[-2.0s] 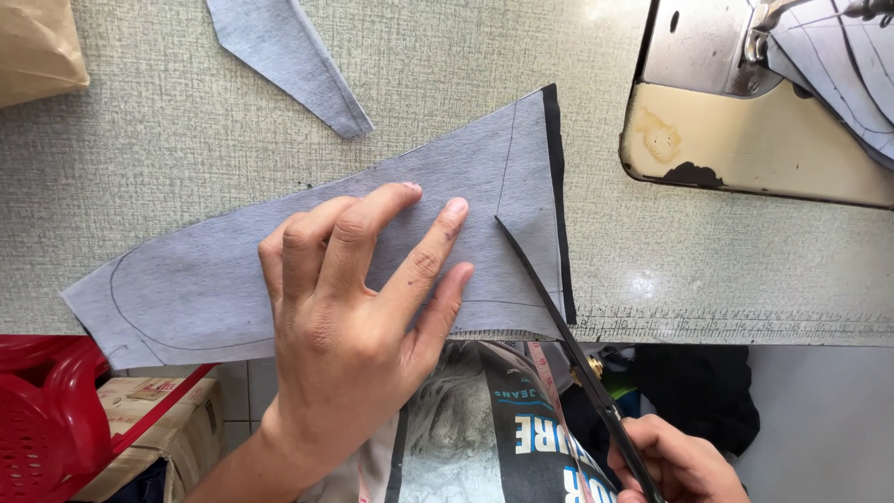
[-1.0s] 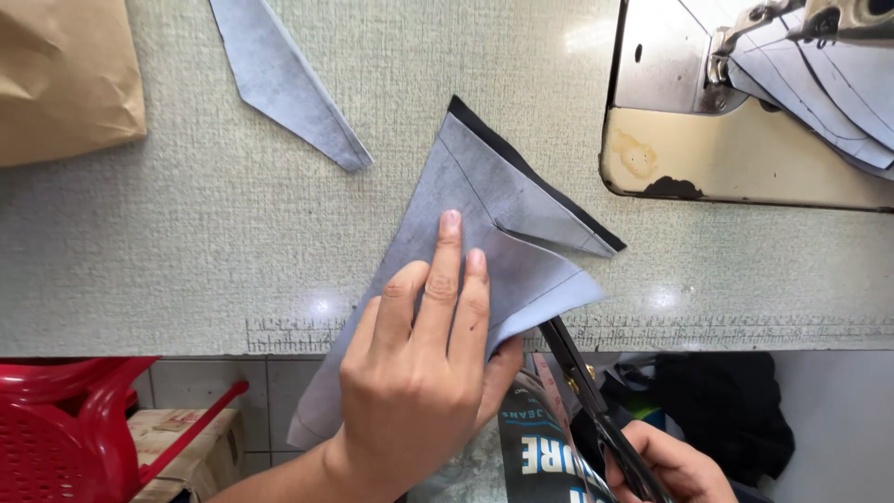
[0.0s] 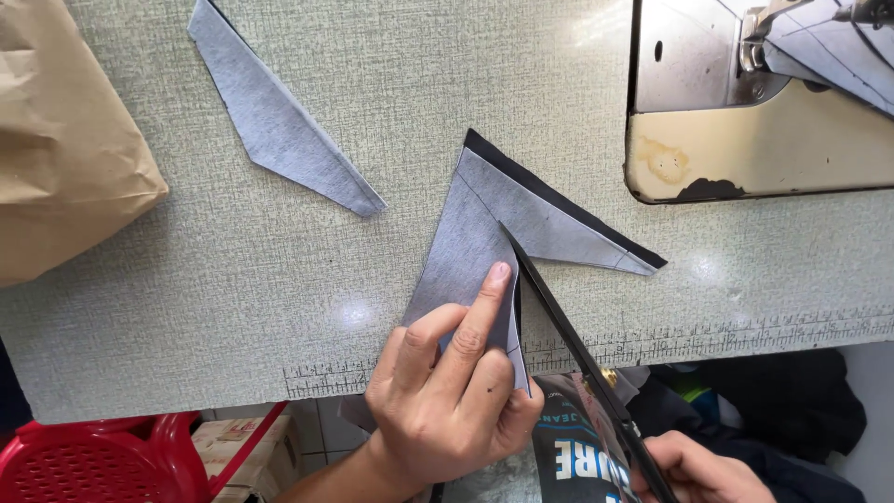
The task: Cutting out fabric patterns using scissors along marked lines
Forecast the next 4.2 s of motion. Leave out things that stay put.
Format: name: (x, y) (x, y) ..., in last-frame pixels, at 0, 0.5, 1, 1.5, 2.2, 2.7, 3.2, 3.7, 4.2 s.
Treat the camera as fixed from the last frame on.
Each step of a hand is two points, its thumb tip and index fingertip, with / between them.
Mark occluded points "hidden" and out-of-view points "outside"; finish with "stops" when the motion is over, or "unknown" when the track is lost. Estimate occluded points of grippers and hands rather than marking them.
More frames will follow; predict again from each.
black tailor's scissors: (595, 380) (577, 368) (585, 374) (576, 364) (659, 350) (787, 372) (793, 362) (825, 346) (826, 343)
grey marked fabric piece: (454, 300) (463, 304) (468, 303) (470, 307) (505, 323) (527, 258) (579, 251) (584, 221) (584, 221)
grey fabric offcut with black edge: hidden hidden hidden hidden (686, 237) (808, 217) stops
left hand: (519, 370)/(485, 392) (527, 373)/(491, 398) (527, 369)/(492, 396) (529, 379)/(493, 398) (555, 404)/(541, 364) (585, 305)/(567, 218) (541, 238)/(521, 174) (386, 193)/(437, 57) (428, 96)/(401, 70)
right hand: outside/(631, 483) outside/(612, 468) outside/(623, 478) outside/(606, 462) (674, 481)/(677, 462) (772, 480)/(767, 468) (780, 467)/(775, 458) (794, 451)/(785, 436) (797, 449)/(800, 441)

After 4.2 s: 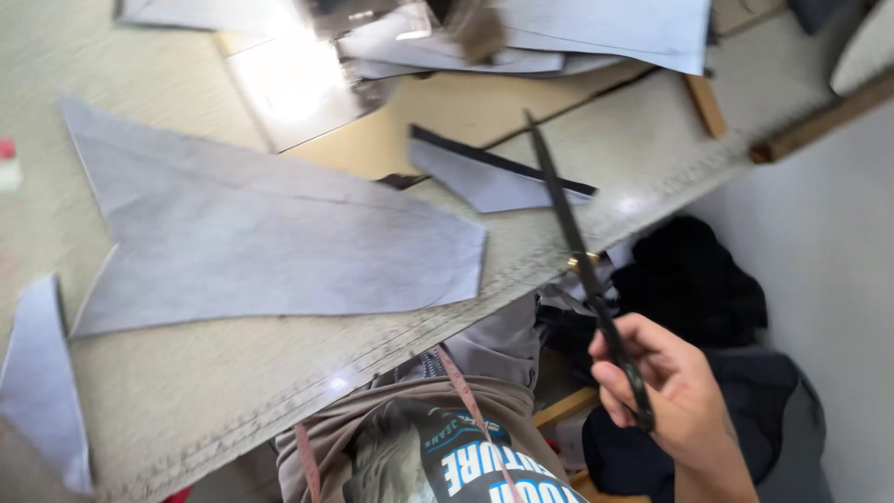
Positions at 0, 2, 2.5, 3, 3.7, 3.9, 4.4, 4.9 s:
black tailor's scissors: (584, 265) hidden hidden hidden (450, 354) (448, 354) (452, 353) (480, 348)
grey marked fabric piece: (265, 238) (124, 391) (198, 377) (193, 373) (183, 386) (171, 393) (157, 401) (145, 414)
left hand: (107, 209)/(56, 200) (154, 386)/(130, 398) (219, 364)/(169, 333) (218, 374)/(168, 344) (204, 376)/(172, 358) (206, 374)/(176, 364) (202, 391)/(169, 334) (197, 409)/(182, 349)

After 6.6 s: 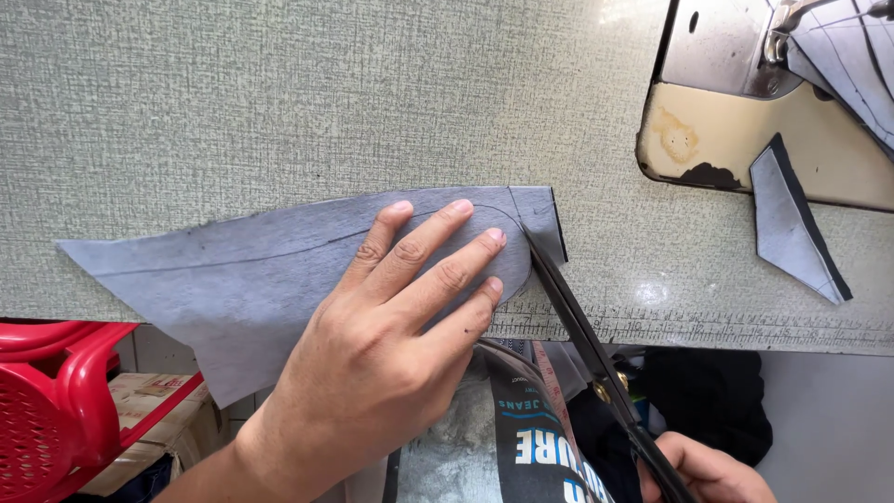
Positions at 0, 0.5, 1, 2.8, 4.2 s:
black tailor's scissors: hidden hidden (614, 387) (631, 407) (607, 384)
grey marked fabric piece: (314, 272) (308, 273) (307, 244) (307, 191) (362, 194)
left hand: (469, 309)/(493, 297) (488, 304)/(499, 277) (486, 305)/(499, 282) (438, 267)/(380, 201) (420, 266)/(387, 221)

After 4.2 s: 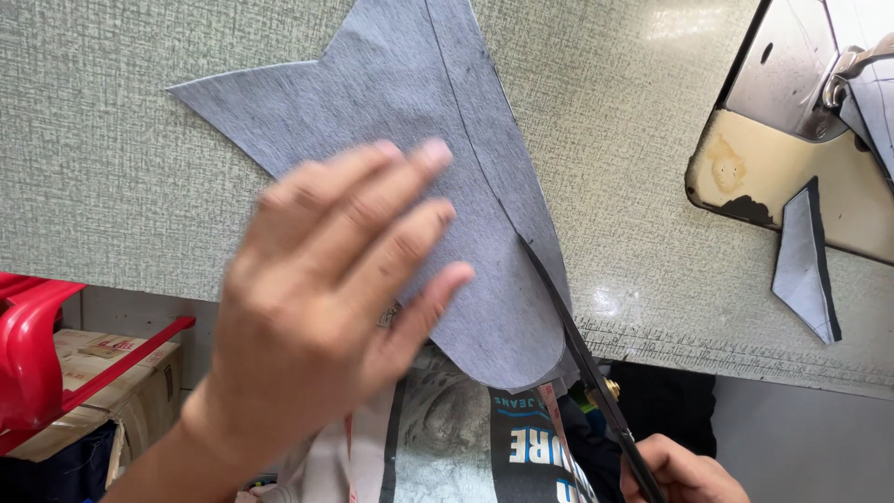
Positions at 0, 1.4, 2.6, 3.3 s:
black tailor's scissors: (601, 391) (562, 377) (519, 367) (492, 351)
grey marked fabric piece: (426, 175) (463, 257) (487, 282) (488, 276)
left hand: (478, 260)/(449, 208) (450, 229)/(434, 157) (473, 269)/(456, 199) (490, 269)/(469, 203)
right hand: (621, 500)/(625, 492) (567, 490)/(575, 482) (537, 484)/(528, 467) (511, 483)/(516, 466)

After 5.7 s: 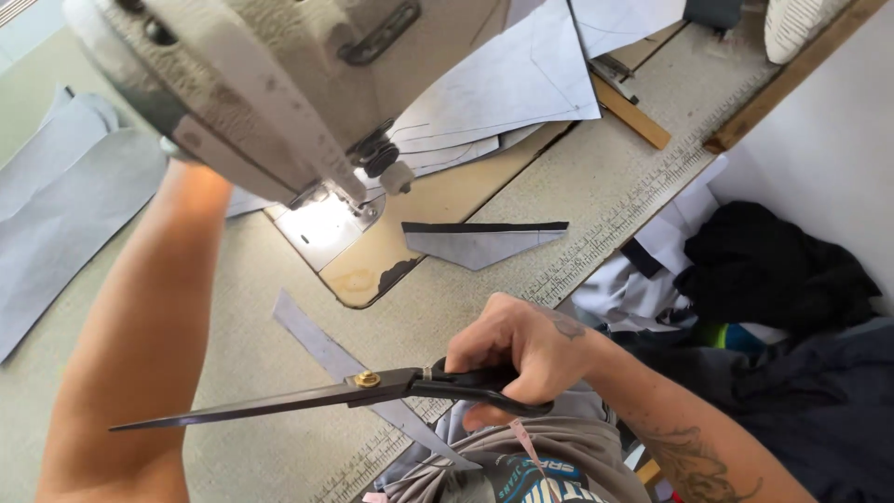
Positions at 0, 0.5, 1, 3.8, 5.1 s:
black tailor's scissors: (366, 388) (361, 375) (369, 392) (599, 389) (549, 406)
grey marked fabric piece with two black ends: hidden hidden (138, 332) (208, 490) (236, 486)
right hand: (462, 426)/(474, 404) (457, 427)/(469, 397) (458, 444)/(471, 411) (652, 443)/(674, 451) (609, 483)/(629, 478)

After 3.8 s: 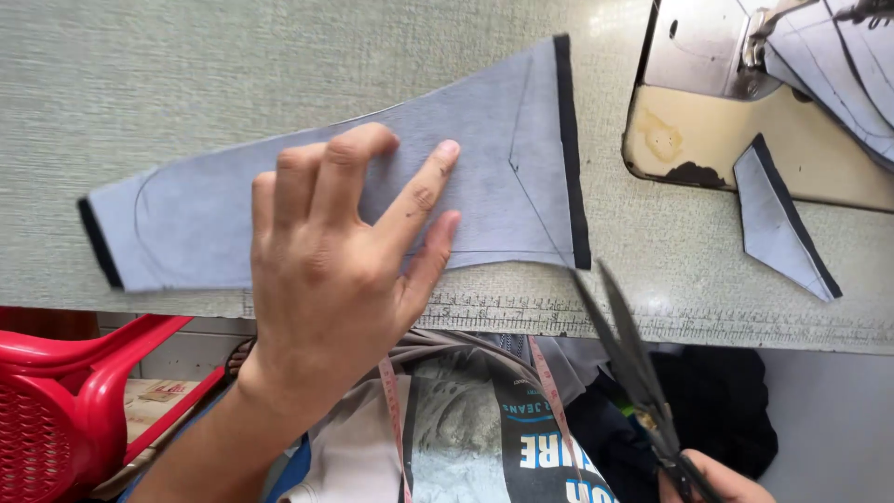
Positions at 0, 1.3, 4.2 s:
black tailor's scissors: (648, 412) (616, 395) (579, 358)
grey marked fabric piece with two black ends: (363, 196) (384, 218) (480, 208)
left hand: (453, 204)/(451, 147) (466, 234)/(479, 185) (520, 276)/(509, 261)
right hand: (664, 488)/outside (646, 502)/outside (591, 469)/(601, 467)

